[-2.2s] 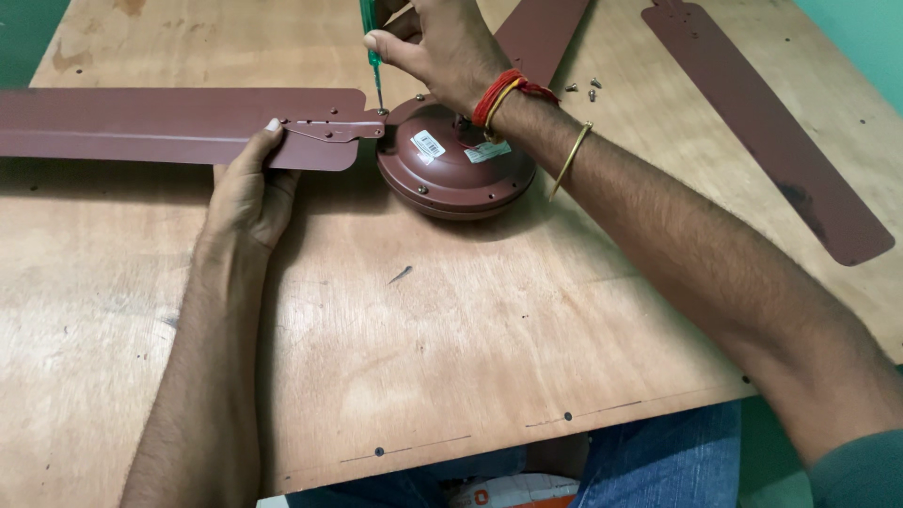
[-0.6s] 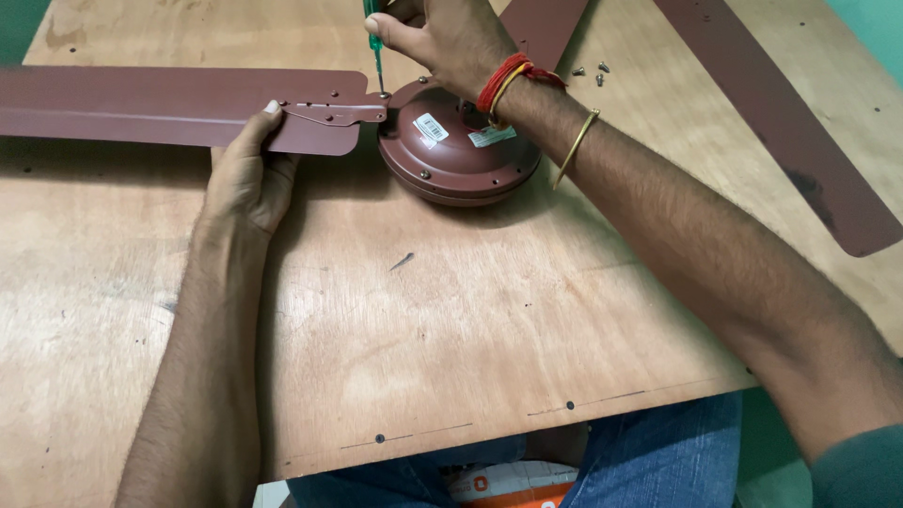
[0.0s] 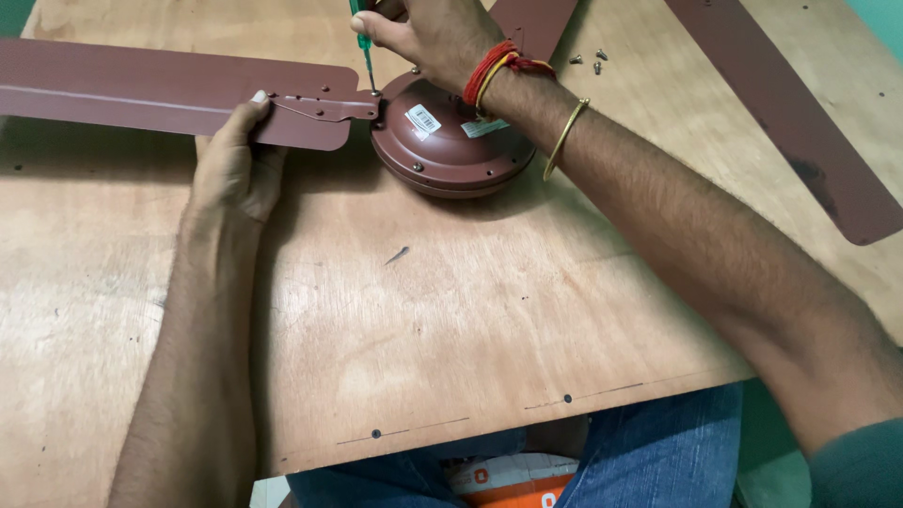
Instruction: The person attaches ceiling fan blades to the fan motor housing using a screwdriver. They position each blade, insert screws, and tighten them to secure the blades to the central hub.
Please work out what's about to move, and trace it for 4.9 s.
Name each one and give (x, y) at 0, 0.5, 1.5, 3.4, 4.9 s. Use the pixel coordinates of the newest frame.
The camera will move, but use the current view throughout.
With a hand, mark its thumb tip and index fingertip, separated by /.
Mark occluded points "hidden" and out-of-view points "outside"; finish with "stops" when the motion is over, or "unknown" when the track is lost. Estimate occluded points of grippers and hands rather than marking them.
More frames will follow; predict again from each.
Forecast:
right hand: (359, 22)/(377, 16) (356, 21)/(382, 28) (398, 30)/(370, 17) (367, 34)/(360, 22) (368, 23)/(370, 44)

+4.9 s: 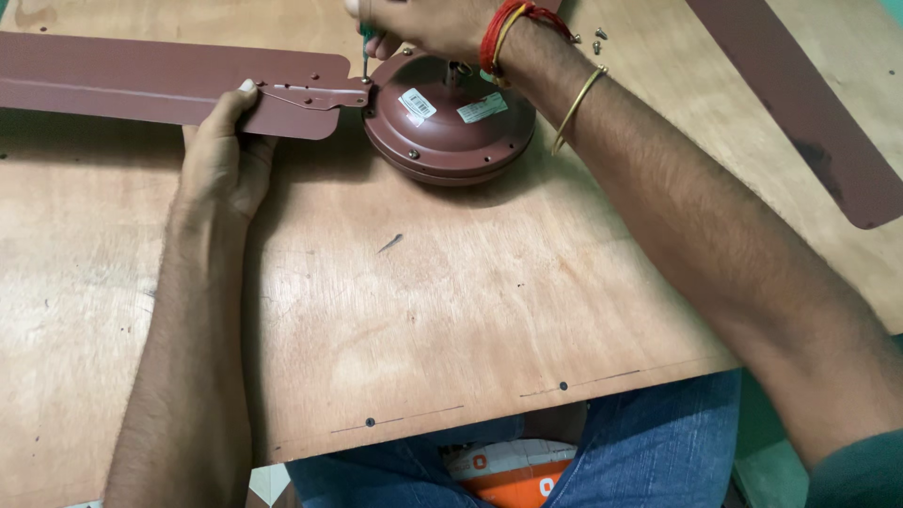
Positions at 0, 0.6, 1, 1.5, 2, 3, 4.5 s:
maroon fan blade: (164, 83) (169, 85) (167, 83) (167, 84) (166, 79) (170, 84) (195, 80)
green-handled screwdriver: (365, 28) (367, 24) (366, 31) (358, 30) (360, 35) (361, 38) (359, 46)
right hand: (364, 7)/(366, 29) (346, 24)/(386, 35) (349, 17)/(389, 43) (357, 17)/(365, 24) (346, 25)/(385, 47) (377, 46)/(352, 19) (382, 41)/(375, 41)

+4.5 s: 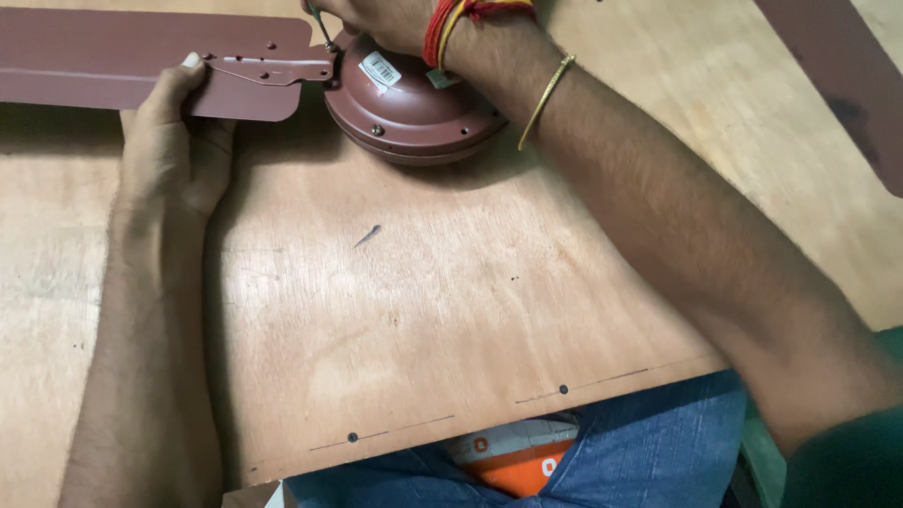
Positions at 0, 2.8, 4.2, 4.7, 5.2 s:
maroon fan blade: (127, 62) (94, 63) (96, 61) stops

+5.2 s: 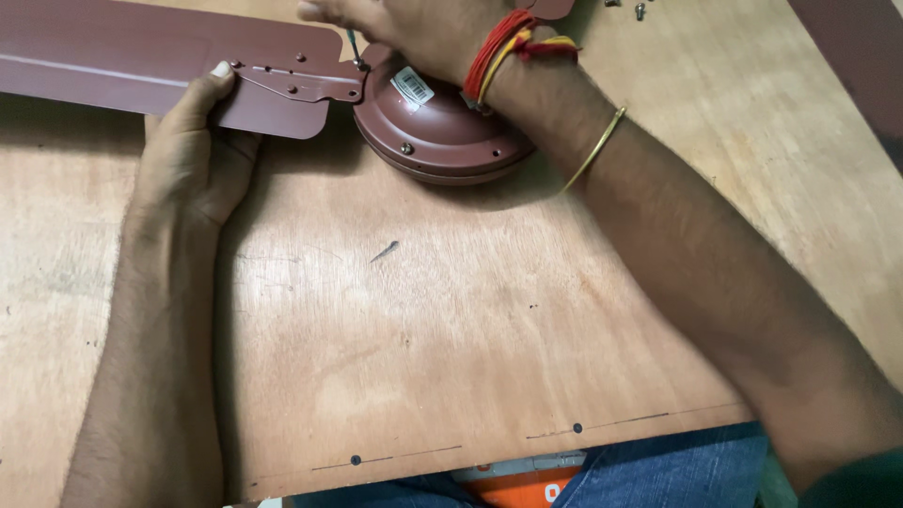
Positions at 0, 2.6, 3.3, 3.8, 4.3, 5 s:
green-handled screwdriver: (350, 28) hidden (356, 27) (354, 28) (340, 8) (351, 8)
left hand: (225, 72)/(234, 64) (225, 74)/(234, 68) (226, 73)/(239, 65) (220, 76)/(214, 60) (220, 82)/(207, 66) (220, 80)/(212, 67)

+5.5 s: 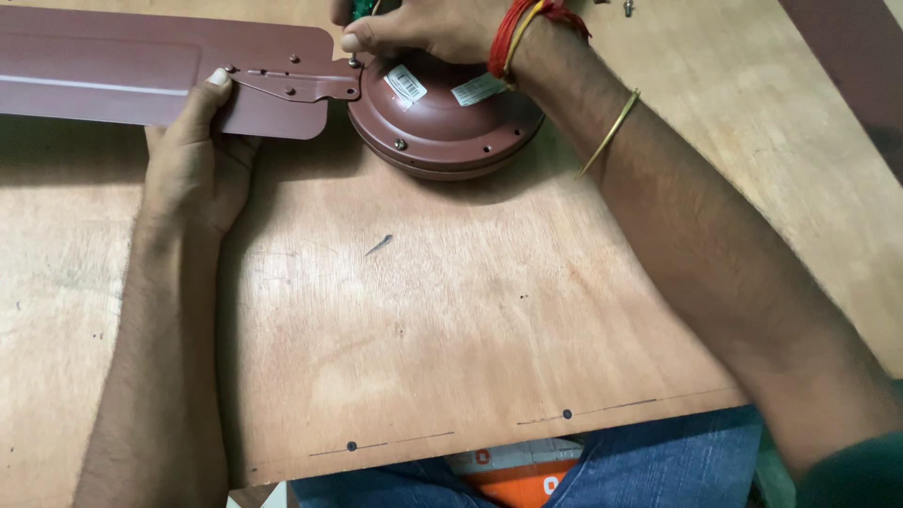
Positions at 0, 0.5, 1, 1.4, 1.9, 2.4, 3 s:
green-handled screwdriver: (360, 11) (358, 11) (353, 33) (353, 36) (357, 39) (357, 34) (355, 29)
right hand: (340, 36)/(342, 30) (325, 44)/(336, 22) (338, 15)/(362, 18) (340, 23)/(376, 50) (374, 28)/(385, 53) (353, 21)/(395, 35) (366, 18)/(378, 29)

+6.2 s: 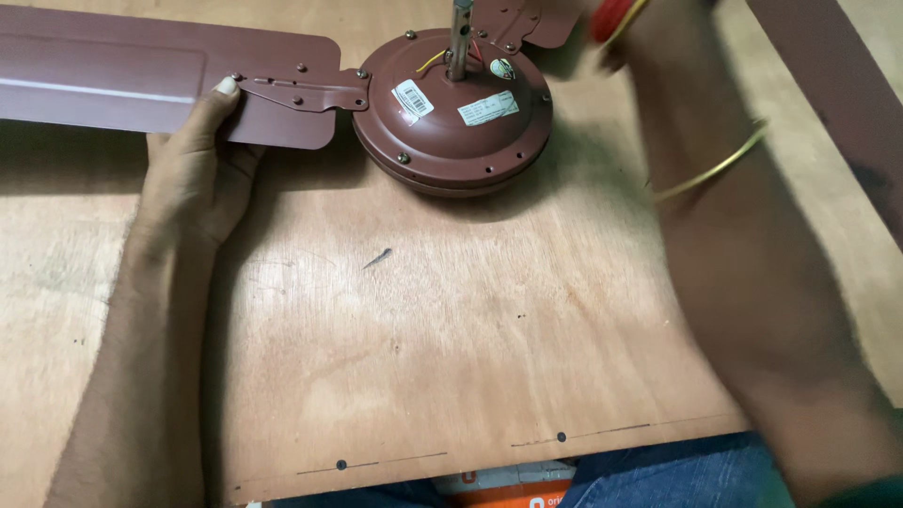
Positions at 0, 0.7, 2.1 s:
right hand: (384, 40)/(382, 14) (353, 96)/(366, 89) (351, 100)/(360, 99)

